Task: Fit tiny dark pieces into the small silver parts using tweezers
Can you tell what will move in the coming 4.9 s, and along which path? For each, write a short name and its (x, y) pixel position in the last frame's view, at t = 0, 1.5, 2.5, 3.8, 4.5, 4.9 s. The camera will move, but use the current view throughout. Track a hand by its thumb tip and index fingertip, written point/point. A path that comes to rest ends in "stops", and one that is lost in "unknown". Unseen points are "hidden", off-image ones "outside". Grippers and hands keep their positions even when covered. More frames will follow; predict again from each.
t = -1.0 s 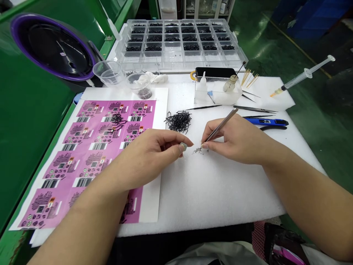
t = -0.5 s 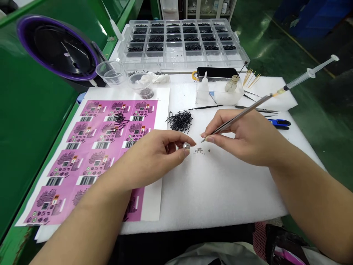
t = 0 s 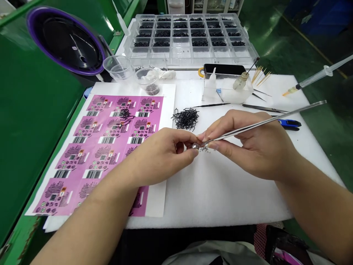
metal tweezers: (262, 123) (262, 130) (226, 127) (225, 128) (253, 121) (251, 121)
small silver cylindrical part: (195, 146) (196, 146) (191, 143) (190, 141) (195, 142) (195, 143)
left hand: (198, 150)/(206, 153) (197, 148)/(202, 155) (193, 147)/(200, 147) (195, 145)/(198, 143) (201, 148)/(203, 144) (201, 148)/(203, 143)

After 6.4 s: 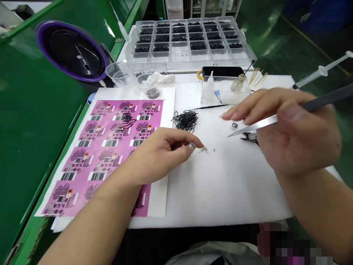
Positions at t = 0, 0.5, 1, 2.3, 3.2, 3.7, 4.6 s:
metal tweezers: (292, 112) (241, 120) (248, 134) (252, 159) (247, 164) (240, 162) (242, 163)
small silver cylindrical part: (234, 126) (234, 126) (207, 134) (202, 140) (200, 142) stops
left hand: (193, 148)/(202, 150) (197, 151)/(205, 148) (201, 152)/(208, 144) (197, 152)/(211, 142) (197, 152)/(211, 145) (196, 153)/(211, 148) (195, 152)/(208, 147)
right hand: (268, 108)/(251, 128) (240, 127)/(238, 130) (214, 137)/(210, 130) (212, 153)/(199, 141) (211, 151)/(197, 144) (208, 151)/(194, 145) (208, 150)/(195, 147)

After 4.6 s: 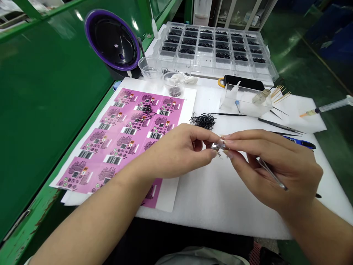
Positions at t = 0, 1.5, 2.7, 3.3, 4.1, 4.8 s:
metal tweezers: (270, 171) (254, 123) (219, 130) (215, 131) (215, 131) (306, 110)
small silver cylindrical part: (215, 146) (191, 113) (179, 103) (179, 104) (183, 108) (203, 130)
small silver cylindrical part: (222, 144) (239, 132) hidden hidden hidden (238, 131)
left hand: (216, 153)/(228, 151) (192, 119)/(203, 110) (183, 109)/(193, 102) (182, 109)/(194, 102) (185, 114)/(197, 106) (204, 137)/(217, 133)
right hand: (231, 153)/(224, 148) (245, 128)/(240, 129) (198, 131)/(196, 127) (198, 133)/(195, 128) (198, 133)/(194, 129) (240, 125)/(240, 119)

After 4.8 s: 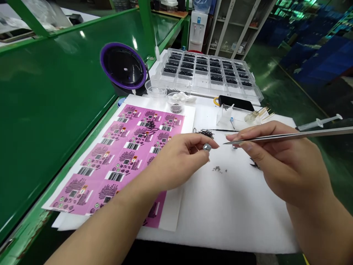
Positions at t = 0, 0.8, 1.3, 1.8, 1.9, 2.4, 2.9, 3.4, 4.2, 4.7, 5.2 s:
metal tweezers: (290, 136) (281, 147) (282, 148) (294, 154) (296, 156) (304, 124) (235, 139) (244, 138) (214, 132) (209, 132) (225, 131)
small silver cylindrical part: (207, 147) (212, 155) (211, 155) (212, 158) (212, 158) (212, 159) (212, 155) (214, 156) (204, 145) stops
small silver cylindrical part: (235, 146) (235, 146) (235, 146) (235, 146) (235, 146) (235, 146) (236, 143) (227, 151) hidden hidden hidden
left hand: (208, 154)/(219, 150) (211, 161)/(226, 158) (213, 160)/(227, 158) (217, 161)/(228, 161) (216, 160)/(228, 161) (213, 161)/(223, 164) (216, 163)/(222, 159) (218, 162)/(223, 163) (206, 151)/(213, 148) stops
right hand: (240, 144)/(239, 139) (233, 156)/(231, 152) (233, 156)/(230, 153) (233, 161)/(236, 164) (233, 162)/(236, 164) (276, 134)/(260, 136) (238, 145)/(236, 147) (227, 157)/(226, 150) (217, 135)/(212, 140) (216, 134)/(212, 136) (225, 134)/(222, 140)

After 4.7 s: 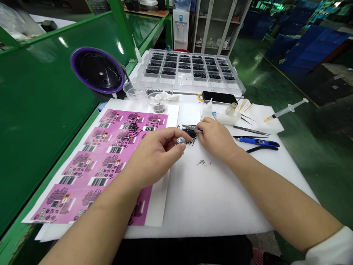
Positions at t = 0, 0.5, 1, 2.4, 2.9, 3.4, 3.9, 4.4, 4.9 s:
metal tweezers: (193, 129) (207, 126) (206, 127) (203, 139) (227, 136) (230, 136) (228, 136) (227, 141) (222, 141)
small silver cylindrical part: (181, 141) (181, 142) (181, 142) (184, 145) (194, 153) (194, 152) (194, 152) (193, 152) (189, 152)
tiny black curved piece: hidden (203, 131) (201, 132) (203, 144) (195, 145) (195, 147) (195, 147) (194, 148) (191, 148)
left hand: (185, 146)/(190, 142) (185, 147)/(190, 143) (185, 147)/(190, 144) (189, 150)/(194, 147) (201, 161)/(204, 159) (200, 161)/(204, 161) (200, 161)/(206, 157) (198, 159)/(204, 160) (194, 158)/(200, 160)
right hand: (199, 130)/(196, 132) (207, 129)/(205, 135) (205, 130)/(203, 136) (208, 143)/(207, 147) (203, 146)/(198, 145) (201, 147)/(198, 144) (202, 147)/(196, 147) (199, 148)/(195, 149) (194, 148)/(192, 145)

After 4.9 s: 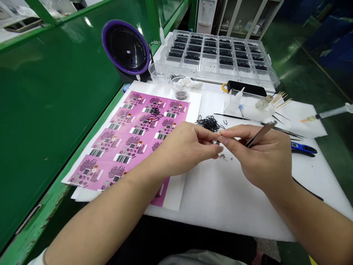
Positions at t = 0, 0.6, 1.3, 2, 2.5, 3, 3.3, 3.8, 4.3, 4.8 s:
metal tweezers: (259, 135) (256, 133) (304, 104) (242, 131) (241, 132) (266, 107) (246, 123) (244, 128) (240, 133) (239, 134)
small silver cylindrical part: (216, 142) (215, 142) (211, 142) (204, 148) (204, 148) (204, 148) (204, 148) (204, 148) (204, 148) (206, 151)
tiny black curved piece: (218, 138) (216, 138) (245, 118) (222, 133) (222, 134) (148, 104) hidden hidden hidden hidden
left hand: (221, 149)/(226, 152) (218, 148)/(224, 148) (215, 147)/(217, 143) (214, 131)/(227, 129) (217, 133)/(223, 133) (148, 110)/(149, 113) (146, 119)/(147, 120) (166, 116)/(167, 118) (203, 150)/(206, 150) (204, 154)/(205, 153)
right hand: (221, 139)/(221, 135) (220, 139)/(219, 135) (246, 119)/(247, 114) (224, 129)/(225, 132) (225, 128)/(224, 135) (255, 110)/(243, 124) (237, 123)/(239, 138) (236, 140)/(233, 143) (228, 148)/(228, 149) (228, 149)/(228, 150)

